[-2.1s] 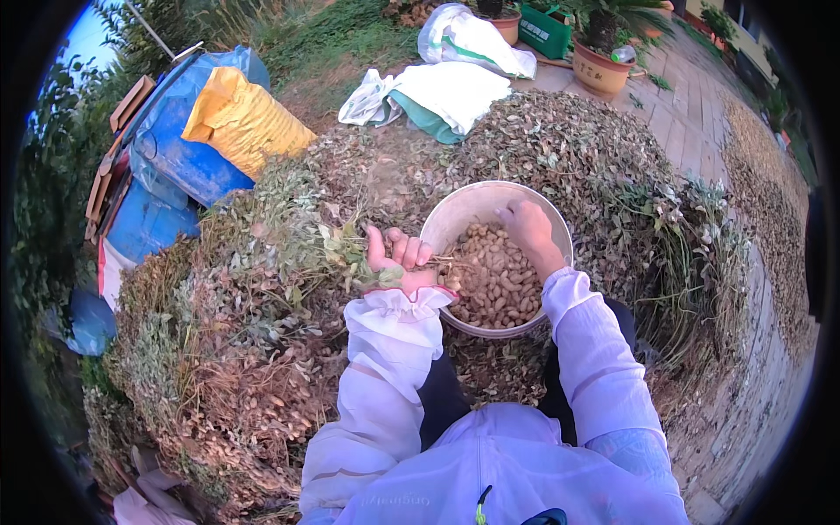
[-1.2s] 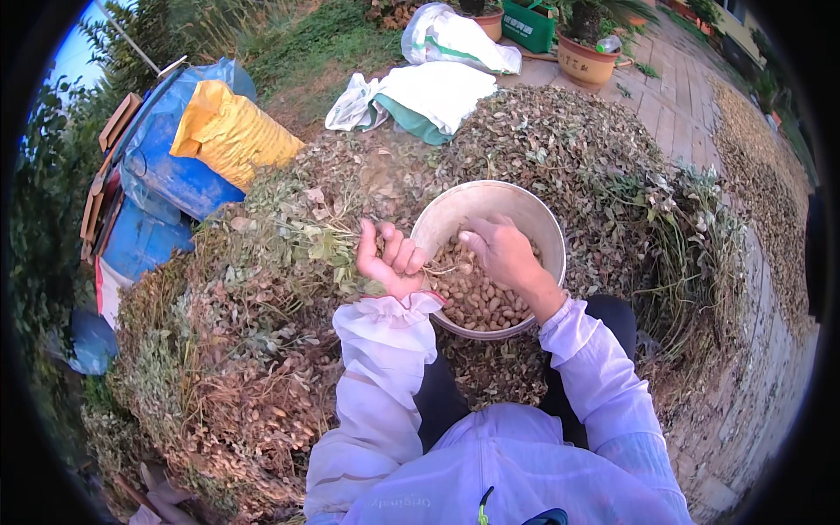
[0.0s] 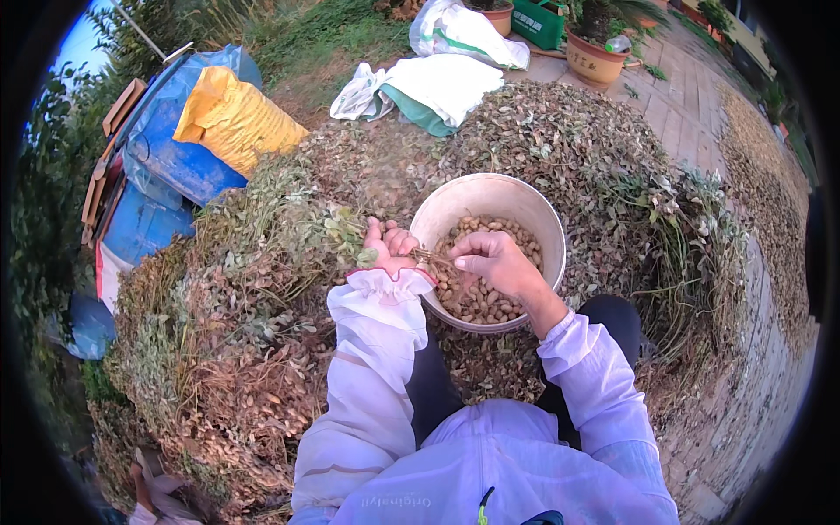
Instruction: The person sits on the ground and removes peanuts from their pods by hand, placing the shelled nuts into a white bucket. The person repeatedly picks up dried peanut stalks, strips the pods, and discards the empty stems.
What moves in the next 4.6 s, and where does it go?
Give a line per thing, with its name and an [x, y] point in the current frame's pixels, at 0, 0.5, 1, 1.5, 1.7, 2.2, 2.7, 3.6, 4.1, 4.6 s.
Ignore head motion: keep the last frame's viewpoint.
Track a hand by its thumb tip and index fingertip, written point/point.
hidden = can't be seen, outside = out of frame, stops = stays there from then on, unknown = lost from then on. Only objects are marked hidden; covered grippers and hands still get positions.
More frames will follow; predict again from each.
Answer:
short leafy peanut stalk: [365, 239] [372, 232] [336, 238] [596, 142] [733, 222] hidden hidden hidden hidden hidden
long green-stemmed peanut plant: hidden hidden hidden hidden [370, 294] [370, 294] [341, 218] [257, 230] [307, 240] [286, 250]
left hand: [370, 214]/[387, 226] [396, 209]/[412, 223] [349, 213]/[363, 224] [376, 216]/[391, 201] [342, 290]/[341, 288] [368, 327]/[365, 307] [310, 216]/[304, 204] [299, 198]/[312, 212] [343, 219]/[360, 226] [305, 219]/[327, 224]
right hand: [456, 261]/[455, 262] [467, 251]/[476, 251] [519, 262]/[526, 245] [621, 222]/[619, 196] [729, 284]/[739, 263] [687, 305]/[693, 287] [661, 323]/[666, 306] [458, 246]/[456, 225] [403, 262]/[410, 250] [422, 260]/[416, 243]

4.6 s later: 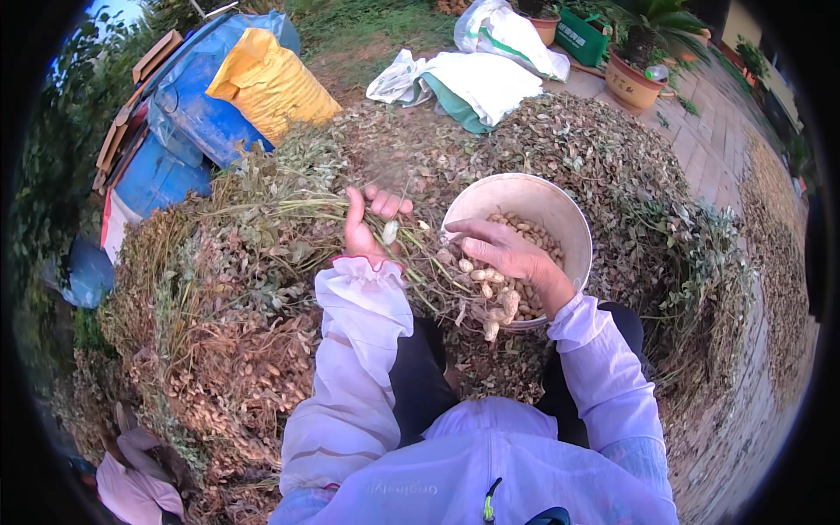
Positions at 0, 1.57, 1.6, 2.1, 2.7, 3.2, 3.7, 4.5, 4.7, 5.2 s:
long green-stemmed peanut plant: [344, 210] [387, 209] [388, 209] [402, 203] [413, 195] [390, 210] [399, 221] [402, 223] [411, 219] [405, 210]
left hand: [347, 187]/[368, 197] [408, 214]/[426, 209] [406, 212]/[427, 210] [426, 210]/[442, 221] [440, 209]/[452, 223] [405, 204]/[417, 219] [413, 205]/[429, 218] [405, 205]/[425, 218] [416, 202]/[435, 218] [415, 194]/[433, 214]
right hand: [463, 247]/[454, 230] [480, 245]/[484, 233] [482, 243]/[488, 234] [511, 215]/[517, 207] [508, 226]/[512, 227] [472, 286]/[478, 258] [523, 220]/[519, 228] [534, 228]/[537, 218] [520, 238]/[530, 226] [518, 232]/[516, 239]

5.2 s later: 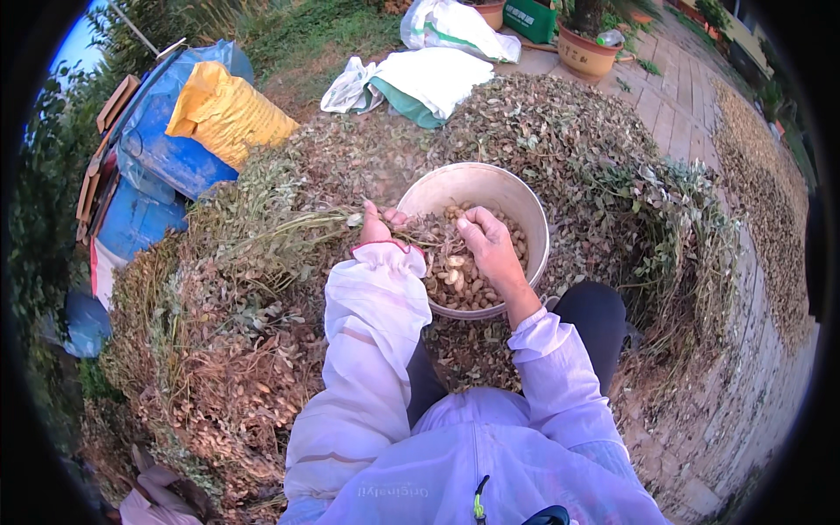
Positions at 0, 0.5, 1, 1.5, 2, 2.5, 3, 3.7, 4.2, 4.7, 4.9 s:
long green-stemmed peanut plant: [341, 220] [341, 216] [365, 199] [355, 192] [353, 182] [351, 187] [332, 180] [351, 168] [351, 168] [369, 179] [354, 183]
left hand: [364, 201]/[383, 218] [361, 195]/[380, 209] [395, 187]/[407, 196] [384, 178]/[398, 190] [379, 171]/[394, 185] [378, 174]/[392, 187] [351, 164]/[367, 182] [375, 160]/[389, 182] [368, 160]/[382, 181] [382, 171]/[399, 196] [359, 170]/[376, 193]
right hand: [463, 222]/[463, 230] [442, 242]/[450, 226] [455, 265]/[462, 251] [455, 248]/[454, 251] [469, 268]/[463, 243] [467, 264]/[467, 246] [483, 232]/[483, 214] [439, 229]/[445, 224] [441, 224]/[435, 228] [467, 198]/[474, 203] [458, 206]/[455, 198]

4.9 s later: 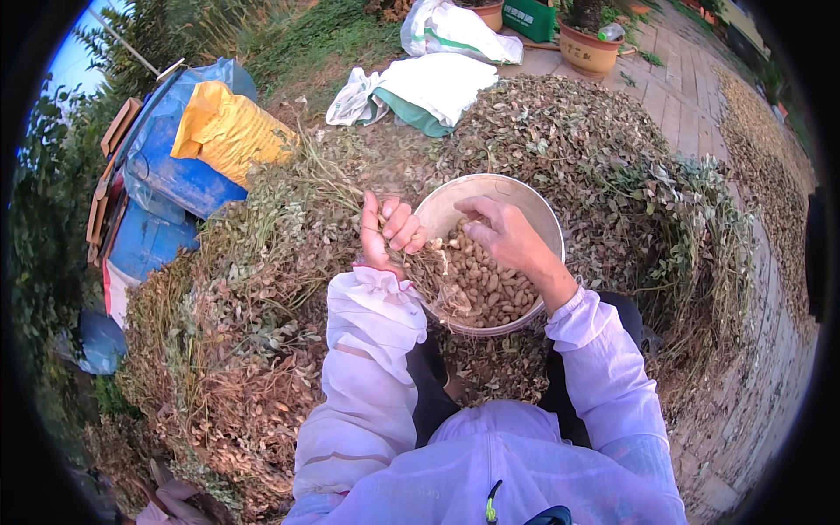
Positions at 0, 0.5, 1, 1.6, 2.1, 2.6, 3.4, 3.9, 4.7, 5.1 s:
long green-stemmed peanut plant: [361, 205] [375, 202] [409, 203] [334, 220] [345, 218] [355, 211] [353, 212] [337, 220] [368, 203] [351, 177]
left hand: [366, 190]/[384, 215] [389, 187]/[407, 212] [428, 194]/[443, 221] [338, 191]/[353, 208] [347, 191]/[373, 201] [370, 187]/[390, 199] [367, 191]/[391, 197] [344, 196]/[366, 198] [384, 184]/[407, 196] [378, 170]/[399, 184]
right hand: [469, 223]/[466, 214] [454, 226]/[456, 230] [480, 208]/[486, 211] [530, 193]/[533, 193] [452, 251]/[453, 235] [448, 257]/[455, 269] [455, 231]/[449, 229] [501, 248]/[510, 233] [470, 272]/[472, 283] [487, 276]/[499, 241]

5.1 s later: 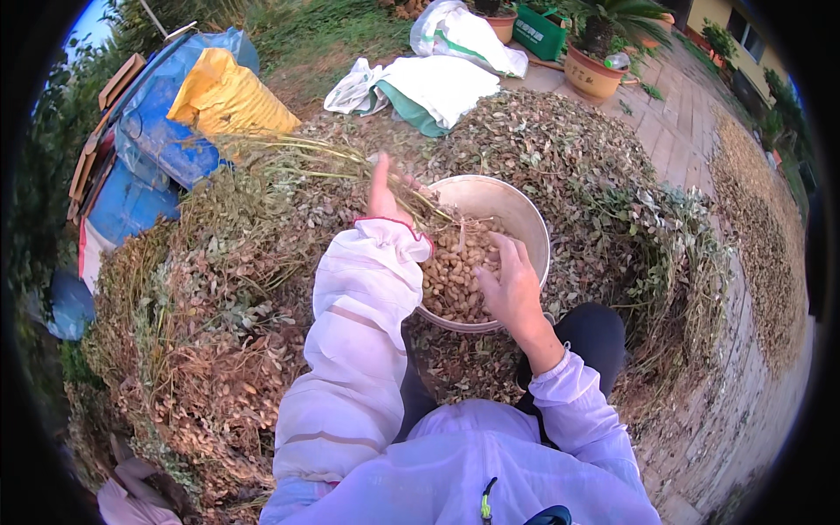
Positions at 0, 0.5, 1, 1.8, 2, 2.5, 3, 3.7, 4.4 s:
long green-stemmed peanut plant: [352, 160] [648, 178] [673, 250] hidden hidden hidden hidden hidden hidden
left hand: [380, 157]/[399, 173] [376, 151]/[414, 147] [308, 342]/[298, 331] [277, 419]/[241, 396] [285, 417]/[247, 395] [268, 392]/[263, 381] [331, 284]/[327, 276] [361, 267]/[356, 260] [301, 394]/[271, 380]
right hand: [477, 273]/[492, 239] [656, 250]/[654, 232] [668, 288]/[672, 263] [491, 291]/[480, 295] [483, 263]/[469, 259] [521, 272]/[516, 266] [509, 309]/[505, 300] [503, 308]/[504, 304] [500, 296]/[504, 297]

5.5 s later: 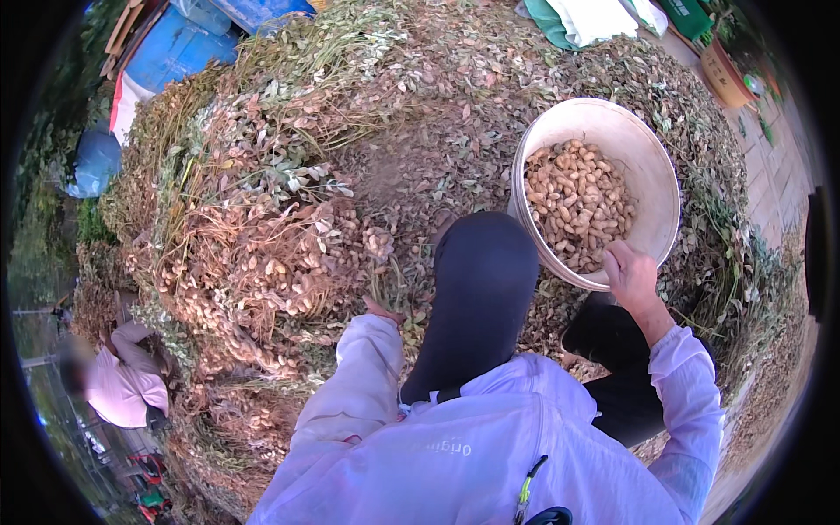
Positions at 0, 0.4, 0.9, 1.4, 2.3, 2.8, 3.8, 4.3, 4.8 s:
peanut plant with pale leaves and plastic scrap: [386, 291] [379, 237] [447, 183] [456, 132] [504, 114] [506, 111] [489, 108] [510, 93] [522, 95]
left hand: [392, 308]/[372, 301] [380, 277]/[372, 266] [414, 200]/[414, 187] [420, 96]/[453, 47] [512, 161]/[530, 123] [512, 167]/[531, 123] [506, 128]/[507, 117] [521, 125]/[537, 123] [534, 125]/[544, 126]
right hand: [608, 254]/[612, 257] [601, 260]/[606, 250] [555, 143]/[554, 70] [550, 165]/[560, 134] [553, 208]/[554, 170] [544, 180]/[552, 164] [554, 217]/[555, 197] [581, 153]/[568, 166] [571, 170]/[561, 169]

